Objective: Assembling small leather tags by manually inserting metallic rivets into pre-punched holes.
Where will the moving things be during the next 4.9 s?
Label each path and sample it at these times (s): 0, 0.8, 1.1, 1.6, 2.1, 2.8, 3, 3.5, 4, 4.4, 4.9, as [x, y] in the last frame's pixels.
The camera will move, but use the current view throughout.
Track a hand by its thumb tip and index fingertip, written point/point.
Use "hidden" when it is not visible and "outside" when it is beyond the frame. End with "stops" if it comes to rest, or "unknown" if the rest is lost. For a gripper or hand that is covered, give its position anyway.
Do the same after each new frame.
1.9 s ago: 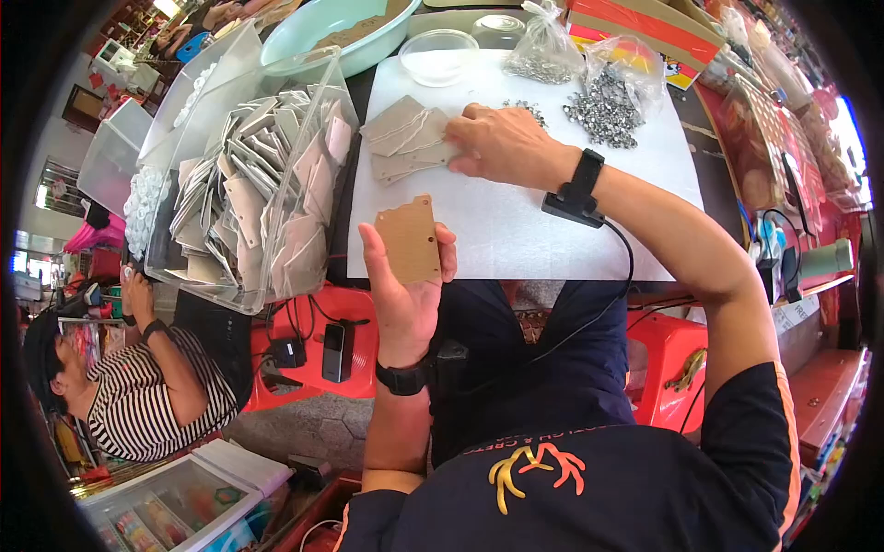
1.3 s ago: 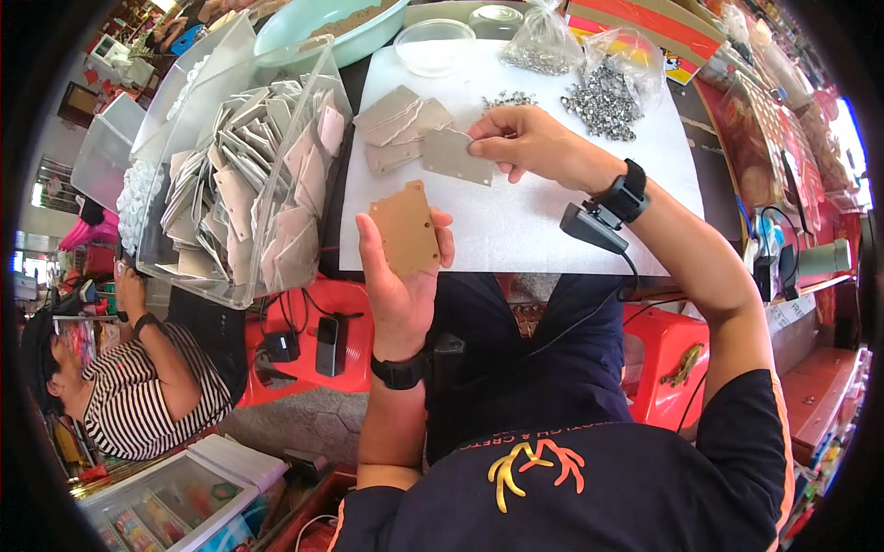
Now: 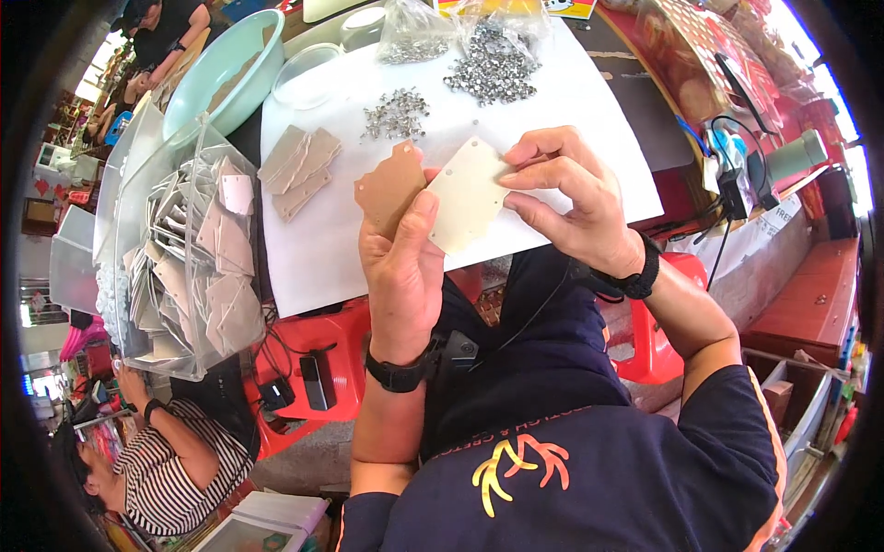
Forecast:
brown printed leather tag: [388, 186] [411, 197] [403, 195] [416, 188] [431, 213] [450, 148] [435, 174] [426, 192] [425, 200] [459, 194] [472, 201]
grey backing piece with holes: [467, 195] [450, 167] [428, 180] [426, 156] [441, 180] [399, 194] [400, 197] [396, 182] [397, 182] [412, 197] [430, 216]
left hand: [416, 197]/[412, 154] [358, 184]/[415, 147] [366, 199]/[412, 157] [404, 198]/[372, 171] [441, 214]/[418, 181] [379, 206]/[406, 178] [389, 204]/[417, 180] [407, 202]/[432, 175] [410, 204]/[431, 182] [429, 206]/[449, 194] [453, 220]/[460, 210]
right hand: [511, 202]/[513, 182] [484, 189]/[487, 174] [447, 225]/[444, 179] [449, 218]/[434, 193] [457, 194]/[452, 152] [488, 145]/[487, 157] [478, 165]/[478, 170] [463, 186]/[467, 171] [467, 194]/[478, 173] [469, 149]/[462, 154] [495, 171]/[485, 177]

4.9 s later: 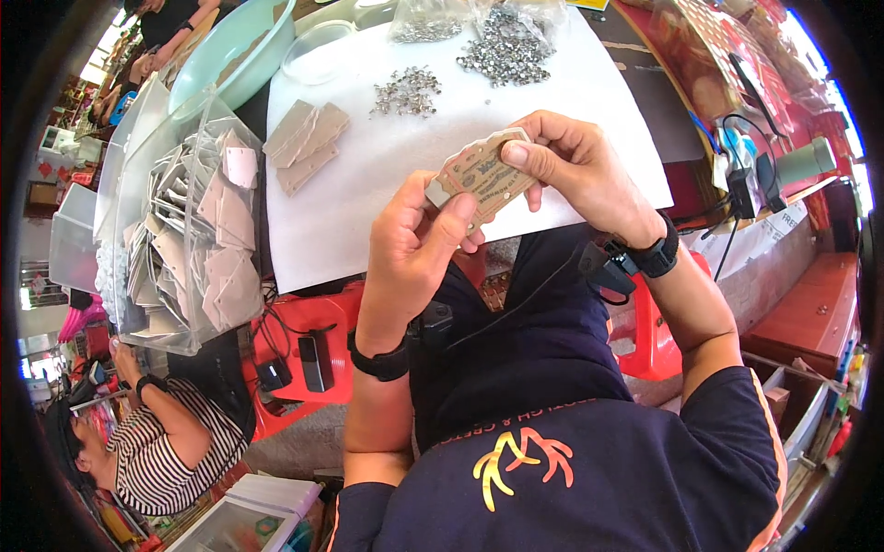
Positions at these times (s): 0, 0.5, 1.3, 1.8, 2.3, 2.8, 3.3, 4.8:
brown printed leather tag: [485, 177] [514, 188] [498, 180] [486, 179] [477, 164] [492, 142] [491, 132] [412, 168]
grey backing piece with holes: [441, 190] [480, 192] [452, 172] [429, 167] [412, 156] [424, 126] [417, 114] [363, 171]
left hand: [464, 194]/[472, 186] [472, 192]/[485, 166] [448, 177]/[477, 161] [424, 171]/[461, 163] [445, 156]/[448, 140] [459, 125]/[465, 114] [449, 117]/[462, 107] [380, 166]/[382, 154]
right hand: [510, 147]/[499, 154] [536, 152]/[496, 164] [529, 153]/[502, 160] [515, 165]/[505, 157] [511, 147]/[490, 145] [539, 129]/[479, 130] [528, 128]/[483, 123] [432, 151]/[411, 166]

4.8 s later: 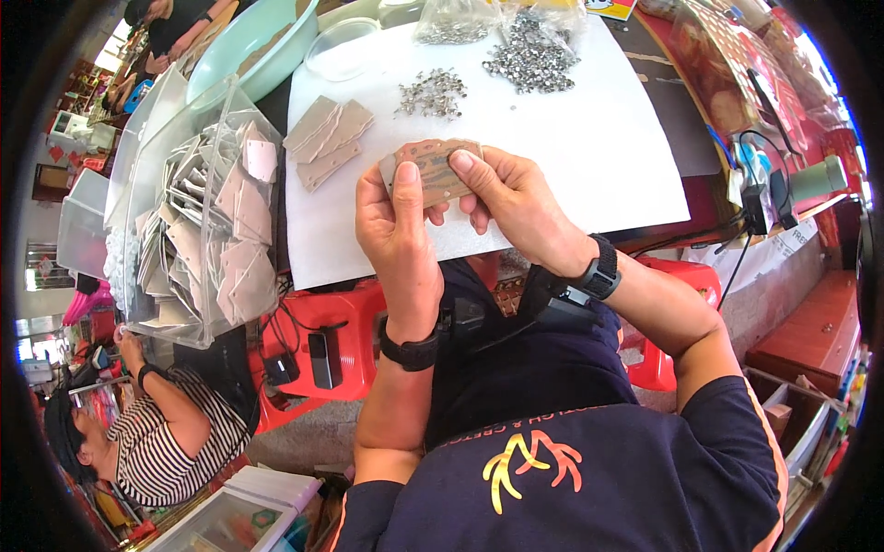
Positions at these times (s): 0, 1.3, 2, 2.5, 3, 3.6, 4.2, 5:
brown printed leather tag: [438, 171] [430, 213] [430, 212] [428, 211] [428, 213] [430, 214] [442, 203] [489, 202]
grey backing piece with holes: [388, 171] [382, 207] [383, 205] [382, 205] [382, 207] [382, 205] [394, 199] [438, 182]
left hand: [406, 168]/[408, 155] [395, 206]/[398, 196] [395, 203]/[398, 193] [396, 205]/[396, 194] [395, 204]/[396, 195] [397, 206]/[397, 194] [406, 192]/[411, 184] [461, 177]/[459, 151]
right hand: [458, 155]/[435, 169] [467, 113]/[471, 107] [456, 114]/[460, 109] [467, 123]/[473, 119] [487, 134]/[490, 129] [477, 138]/[479, 135] [468, 137]/[469, 128] [472, 158]/[469, 169]

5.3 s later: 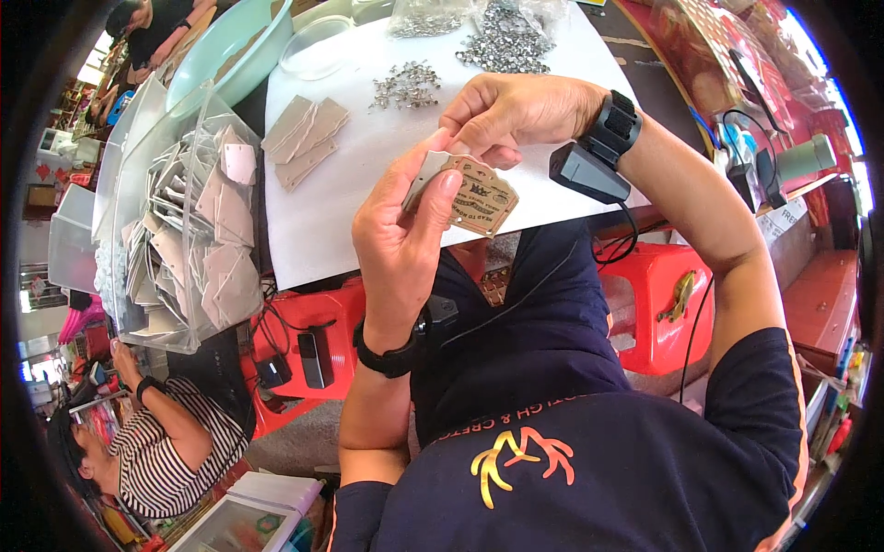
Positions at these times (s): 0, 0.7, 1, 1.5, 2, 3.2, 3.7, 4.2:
brown printed leather tag: [477, 195] [464, 195] [457, 195] [451, 186] [443, 186] [409, 204] stops
grey backing piece with holes: [424, 177] [415, 179] [410, 179] [404, 175] [390, 171] [365, 200] stops
left hand: [449, 174]/[439, 138] [441, 177]/[431, 140] [438, 174]/[427, 142] [424, 170]/[422, 157] [402, 170]/[407, 159] [376, 192]/[381, 178] stops
right hand: [451, 155]/[442, 167] [455, 155]/[447, 164] [453, 167]/[442, 165] [448, 157]/[439, 153] [463, 177]/[467, 190] [402, 101]/[403, 97] [377, 104]/[379, 103] [379, 95]/[383, 92]

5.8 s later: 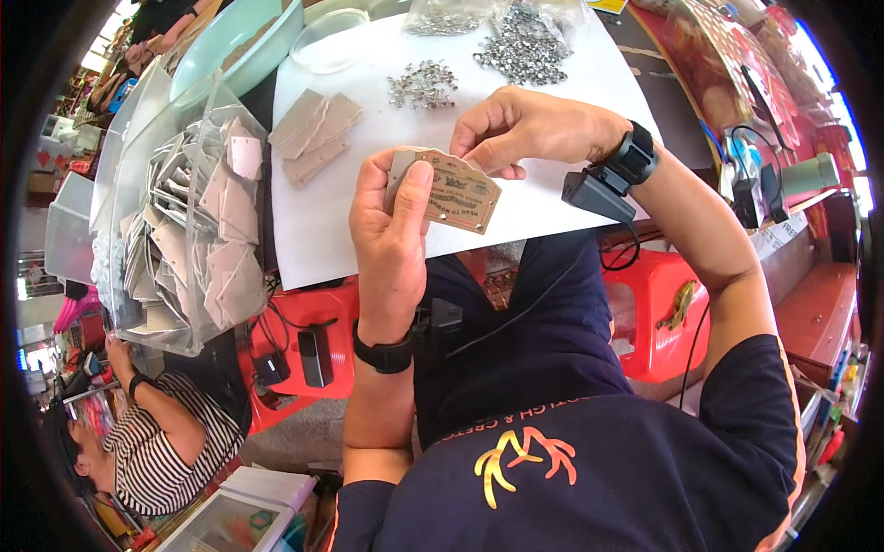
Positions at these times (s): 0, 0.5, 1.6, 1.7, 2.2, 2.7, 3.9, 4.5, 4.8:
brown printed leather tag: [454, 190] [465, 196] [459, 188] [460, 187] [443, 187] [435, 181] [416, 191] stops
grey backing piece with holes: [401, 172] [408, 177] [404, 174] [404, 173] [390, 174] [386, 177] [370, 189] stops
left hand: [416, 170]/[415, 153] [430, 176]/[427, 155] [424, 167]/[421, 157] [423, 167]/[419, 157] [403, 170]/[402, 152] [410, 174]/[404, 153] [391, 186]/[376, 167] unknown
right hand: [469, 164]/[464, 172] [478, 170]/[474, 178] [482, 176]/[471, 175] [482, 175]/[471, 174] [473, 173]/[465, 172] [472, 168]/[471, 180] [412, 100]/[421, 92] [417, 95]/[418, 93] [409, 103]/[414, 96]

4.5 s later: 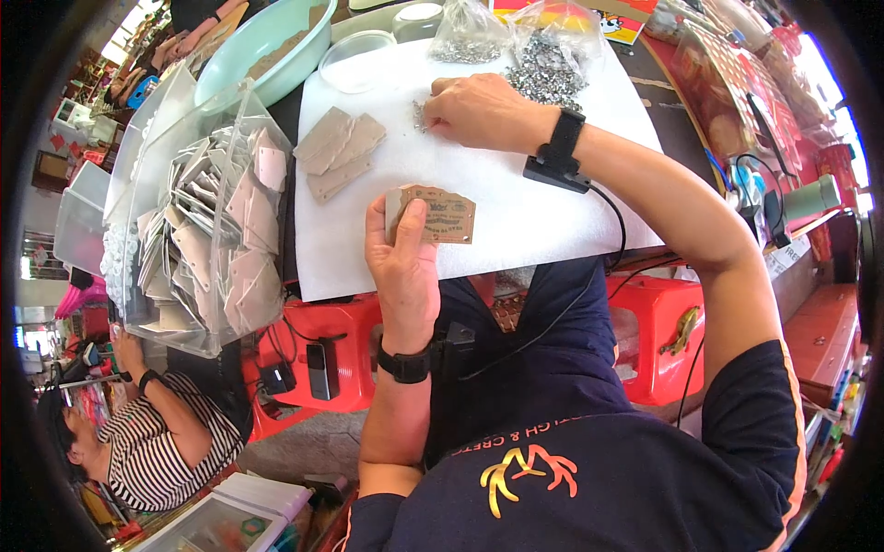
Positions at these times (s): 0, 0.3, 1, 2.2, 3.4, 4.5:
brown printed leather tag: [437, 214] [437, 214] [440, 213] [435, 192] [428, 188] [432, 184]
grey backing piece with holes: [393, 209] [393, 209] [396, 207] [387, 191] [382, 187] [384, 184]
right hand: [439, 121]/[441, 119] [432, 129]/[437, 122] [432, 125]/[438, 119] [476, 182]/[470, 194] [467, 179]/[461, 192] [473, 188]/[462, 193]

